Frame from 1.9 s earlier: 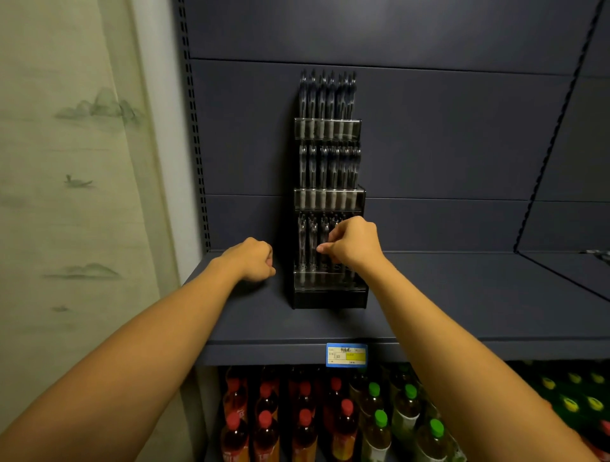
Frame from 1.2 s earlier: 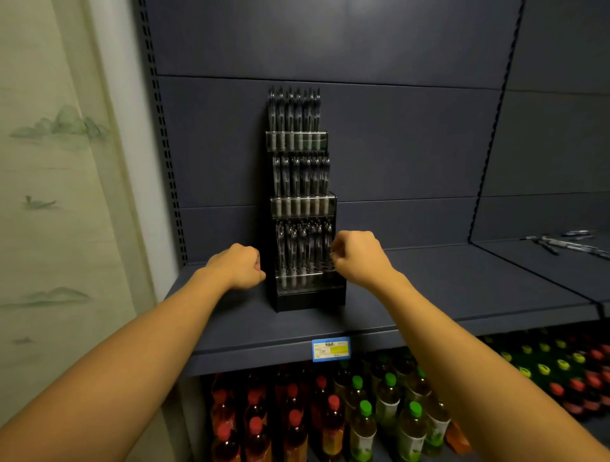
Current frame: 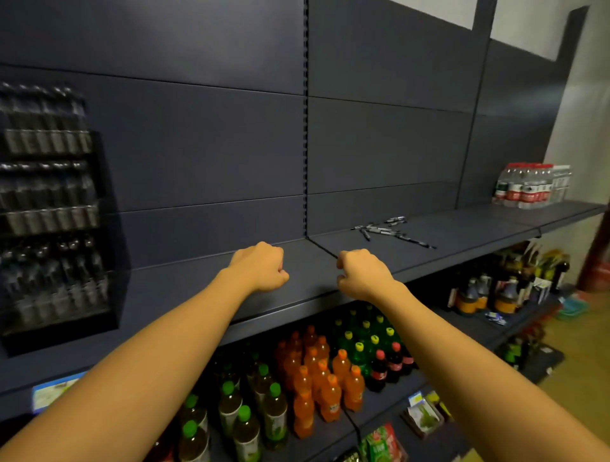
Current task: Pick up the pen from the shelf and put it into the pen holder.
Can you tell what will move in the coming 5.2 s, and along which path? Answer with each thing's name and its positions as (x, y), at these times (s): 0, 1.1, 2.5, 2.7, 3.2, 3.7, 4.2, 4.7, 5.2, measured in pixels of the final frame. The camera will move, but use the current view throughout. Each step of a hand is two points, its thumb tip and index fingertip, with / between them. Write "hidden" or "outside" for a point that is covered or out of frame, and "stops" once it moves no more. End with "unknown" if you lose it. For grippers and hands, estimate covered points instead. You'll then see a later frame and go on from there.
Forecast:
bunch of black gel pens: (386, 231) (386, 231) (386, 231) (386, 231) (386, 231) (386, 231) (384, 236) (370, 241) (362, 223)
left hand: (282, 272)/(276, 270) (367, 236)/(364, 233) (393, 213)/(390, 210) (389, 211)/(388, 209) (390, 219)/(388, 220) (414, 241)/(418, 237) (398, 227)/(408, 221) (384, 233)/(386, 229) (382, 219)/(379, 216)
right hand: (344, 276)/(346, 267) (415, 234)/(417, 231) (421, 210)/(419, 207) (415, 208)/(414, 207) (416, 212)/(413, 211) stops

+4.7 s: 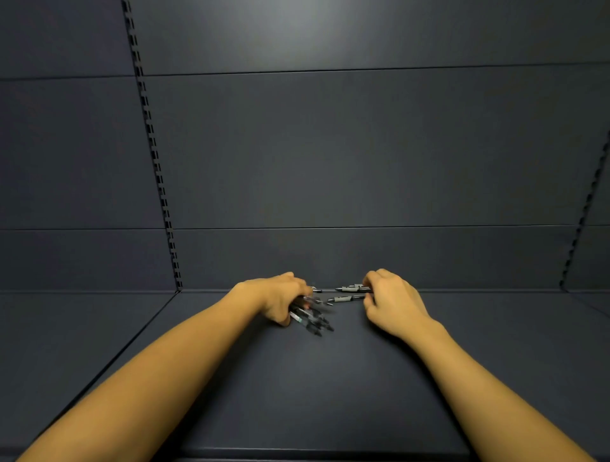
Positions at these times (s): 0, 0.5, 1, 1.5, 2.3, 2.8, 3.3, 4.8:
bunch of black gel pens: (311, 313) (303, 281) (277, 296) (309, 287) (311, 291) (355, 286) (380, 292) (377, 296)
left hand: (285, 317)/(302, 308) (291, 289)/(287, 281) (267, 308)/(251, 302) (293, 289)/(291, 279) (297, 288)/(293, 279) (353, 290)/(336, 276) (360, 293)/(356, 281) (359, 296)/(357, 288)
right hand: (368, 291)/(367, 283) (367, 285)/(366, 279) (366, 287)/(364, 279) (380, 278)/(380, 270) (404, 283)/(404, 279) (411, 280)/(411, 275) (413, 282)/(415, 281) (408, 280)/(409, 277)

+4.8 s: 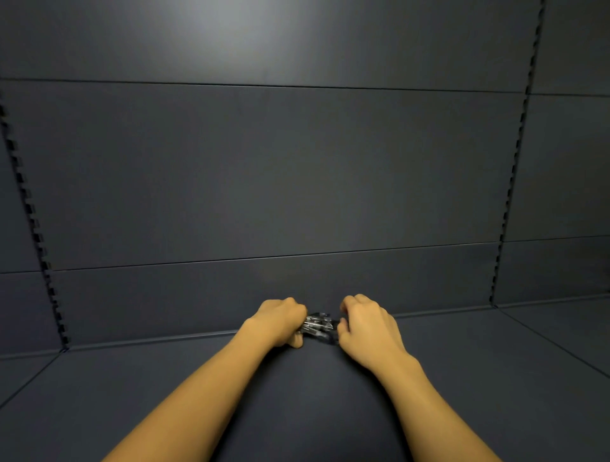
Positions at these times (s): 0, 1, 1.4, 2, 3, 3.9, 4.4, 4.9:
bunch of black gel pens: (318, 327) (186, 341) outside outside outside outside outside outside
left hand: (293, 334)/(292, 324) (147, 349)/(145, 342) outside outside outside outside outside outside
right hand: (342, 313)/(344, 309) (257, 319)/(259, 309) (87, 376)/(100, 359) outside outside outside outside outside

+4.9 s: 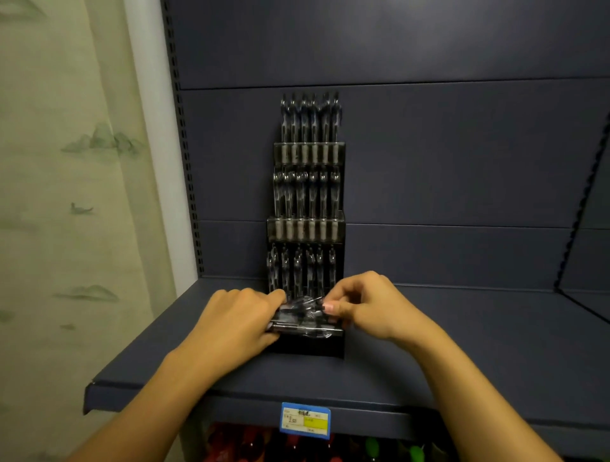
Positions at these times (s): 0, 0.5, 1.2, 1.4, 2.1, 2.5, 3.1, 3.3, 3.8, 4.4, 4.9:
bunch of black gel pens: (301, 318) (275, 319) (274, 317) (273, 318) (273, 318) (269, 303) (274, 302) (271, 299) (273, 300) (270, 304) (272, 306)
black gel pen: (307, 304) (320, 280) (314, 268) (312, 281) (310, 282) hidden hidden hidden hidden hidden hidden
black gel pen: hidden hidden hidden hidden hidden (275, 315) (278, 306) (288, 299) (330, 257) (317, 278) hidden
left hand: (282, 318)/(282, 298) (259, 315)/(259, 303) (258, 314)/(261, 300) (258, 314)/(261, 301) (256, 319)/(258, 306) (253, 306)/(255, 293) (262, 311)/(261, 299) (260, 309)/(257, 299) (265, 312)/(258, 300) stops
right hand: (324, 305)/(326, 312) (351, 259)/(342, 258) (323, 245)/(324, 239) (316, 261)/(317, 255) (307, 271)/(317, 276) (304, 306)/(294, 310) (303, 308)/(301, 302) (324, 291)/(319, 286) (334, 232)/(341, 230) (310, 267)/(325, 260) (311, 282)/(327, 299)

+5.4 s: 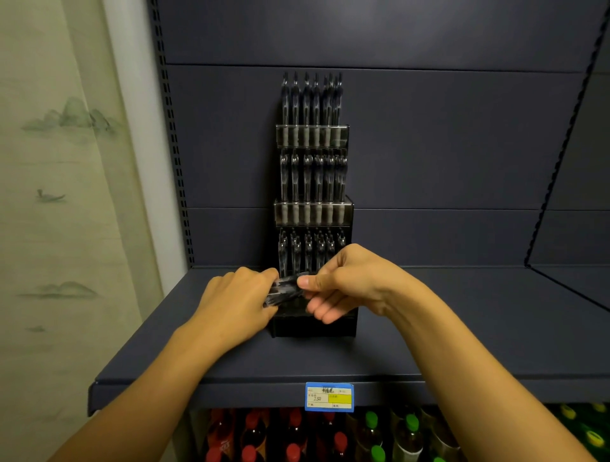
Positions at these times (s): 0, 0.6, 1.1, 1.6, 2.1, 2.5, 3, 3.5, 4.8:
bunch of black gel pens: (284, 290) (277, 289) (282, 283) (275, 286) (290, 297) (300, 308) (289, 309) (265, 301) (261, 314)
black gel pen: (289, 284) (306, 261) (360, 223) (346, 262) hidden hidden hidden hidden hidden
black gel pen: hidden hidden hidden hidden hidden hidden (296, 289) (312, 243) (282, 272)
left hand: (278, 296)/(273, 288) (269, 297)/(263, 284) (276, 296)/(268, 283) (271, 299)/(262, 289) (282, 308)/(274, 302) (305, 319)/(295, 311) (291, 322)/(281, 313) (273, 315)/(258, 316) (269, 325)/(249, 327)
right hand: (299, 283)/(308, 298) (347, 242)/(343, 244) (368, 212)/(365, 209) (348, 246)/(349, 242) (330, 268)/(332, 259) (322, 298)/(318, 271) (309, 284)/(307, 274) (333, 223)/(331, 206) (279, 254)/(288, 258)

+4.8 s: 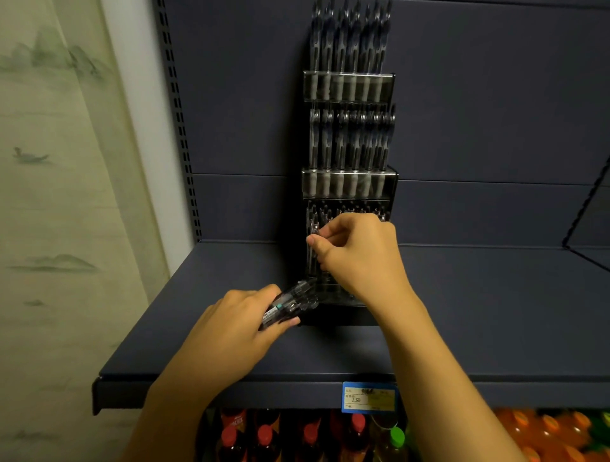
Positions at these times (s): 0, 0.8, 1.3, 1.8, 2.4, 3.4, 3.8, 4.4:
bunch of black gel pens: (290, 304) (294, 308) (305, 303) (294, 306) (291, 309) (290, 309) (293, 316) (300, 305)
black gel pen: hidden hidden (322, 276) (365, 217) (338, 230) (330, 242) stops
black gel pen: hidden hidden hidden hidden hidden hidden (297, 315) (319, 280)
left hand: (300, 317)/(276, 319) (311, 316)/(292, 306) (317, 315)/(296, 312) (304, 317)/(287, 316) (301, 319)/(280, 323) (309, 320)/(287, 318) (312, 321)/(299, 316) (304, 314)/(284, 318)
right hand: (310, 233)/(320, 238) (298, 288)/(317, 293) (337, 254)/(339, 261) (387, 195)/(389, 184) (344, 202)/(345, 195) (308, 294)/(310, 287) (302, 316)/(302, 297) (346, 269)/(341, 253)

